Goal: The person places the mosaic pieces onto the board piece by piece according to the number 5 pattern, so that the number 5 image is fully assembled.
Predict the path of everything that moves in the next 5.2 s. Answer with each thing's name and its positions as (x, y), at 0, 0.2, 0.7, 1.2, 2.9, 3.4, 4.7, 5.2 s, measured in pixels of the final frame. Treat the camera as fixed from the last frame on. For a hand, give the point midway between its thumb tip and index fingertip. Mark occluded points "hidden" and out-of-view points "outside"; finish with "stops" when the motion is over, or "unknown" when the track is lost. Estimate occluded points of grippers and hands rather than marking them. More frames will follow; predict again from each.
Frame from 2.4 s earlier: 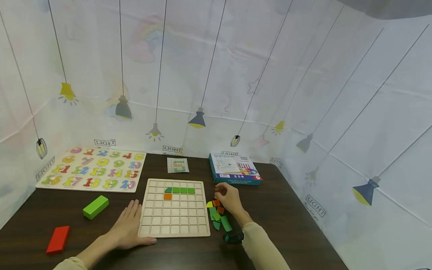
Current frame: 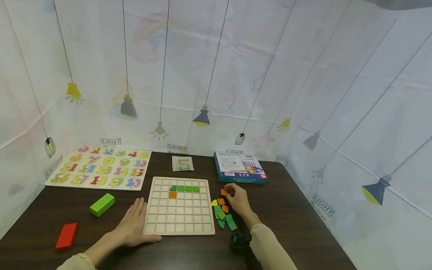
orange square mosaic tile: (224, 193) (221, 192) (204, 192) (187, 196) (172, 202) stops
right hand: (232, 189) (228, 188) (212, 188) (196, 191) (183, 196) (198, 190) (226, 196) (225, 194)

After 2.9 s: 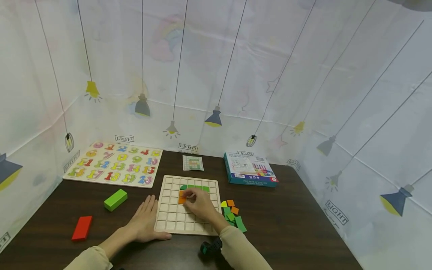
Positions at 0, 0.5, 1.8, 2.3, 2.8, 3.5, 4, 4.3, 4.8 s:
orange square mosaic tile: (230, 203) (230, 203) (230, 203) (230, 202) (229, 200) (229, 198) (217, 196) (206, 197) (196, 199)
right hand: (193, 196) (208, 190) (235, 197) (235, 196) (235, 195) (236, 193) (224, 191) (213, 192) (203, 195)

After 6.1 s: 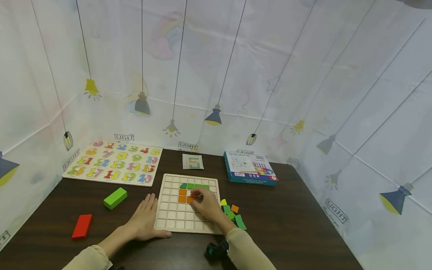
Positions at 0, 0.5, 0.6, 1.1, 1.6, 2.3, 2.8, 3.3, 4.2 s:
orange square mosaic tile: (235, 208) (235, 208) (235, 208) (235, 208) (235, 208) (235, 206) (233, 200) (219, 199) (201, 199)
right hand: (199, 195) (216, 193) (219, 193) (232, 196) (240, 199) (241, 201) (239, 195) (226, 194) (208, 194)

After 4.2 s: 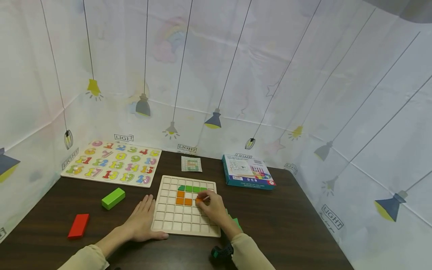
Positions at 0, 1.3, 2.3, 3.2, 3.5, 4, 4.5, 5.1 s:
yellow quarter-circle mosaic tile: (221, 205) (221, 205) (221, 205) (223, 204) (223, 202) (222, 202) (222, 201) (214, 199)
right hand: (206, 196) (204, 197) (227, 199) (231, 198) (232, 199) (228, 198) (227, 197) (221, 196)

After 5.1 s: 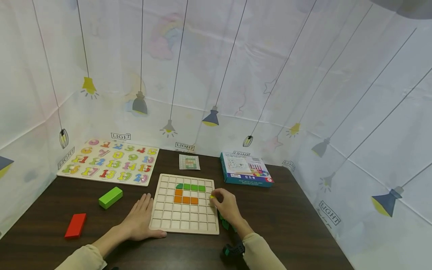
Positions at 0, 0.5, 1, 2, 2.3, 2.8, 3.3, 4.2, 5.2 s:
yellow quarter-circle mosaic tile: (212, 197) (203, 199) stops
green square mosaic tile: (233, 221) (233, 221) (233, 221) (233, 221) (233, 221) (233, 221) (233, 221) (234, 218) (223, 209)
right hand: (219, 194) (209, 195) (207, 196) (219, 194) (224, 196) (232, 202) (239, 207) (239, 214) (230, 205)

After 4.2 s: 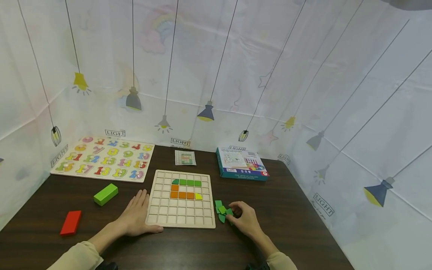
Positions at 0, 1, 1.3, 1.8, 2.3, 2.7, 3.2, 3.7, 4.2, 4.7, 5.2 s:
green square mosaic tile: (229, 212) (219, 204) (210, 203) (200, 203) stops
right hand: (235, 208) (226, 199) (219, 198) (209, 198) (207, 198) (209, 195) (223, 191) (225, 196) (226, 195) (227, 194) (223, 194)

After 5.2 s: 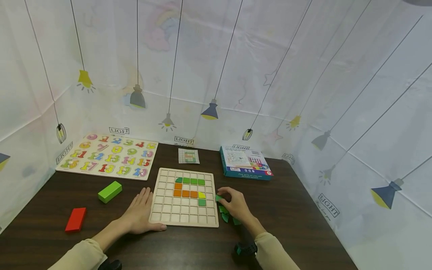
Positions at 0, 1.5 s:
green square mosaic tile: (218, 199) (201, 210)
right hand: (226, 193) (213, 203)

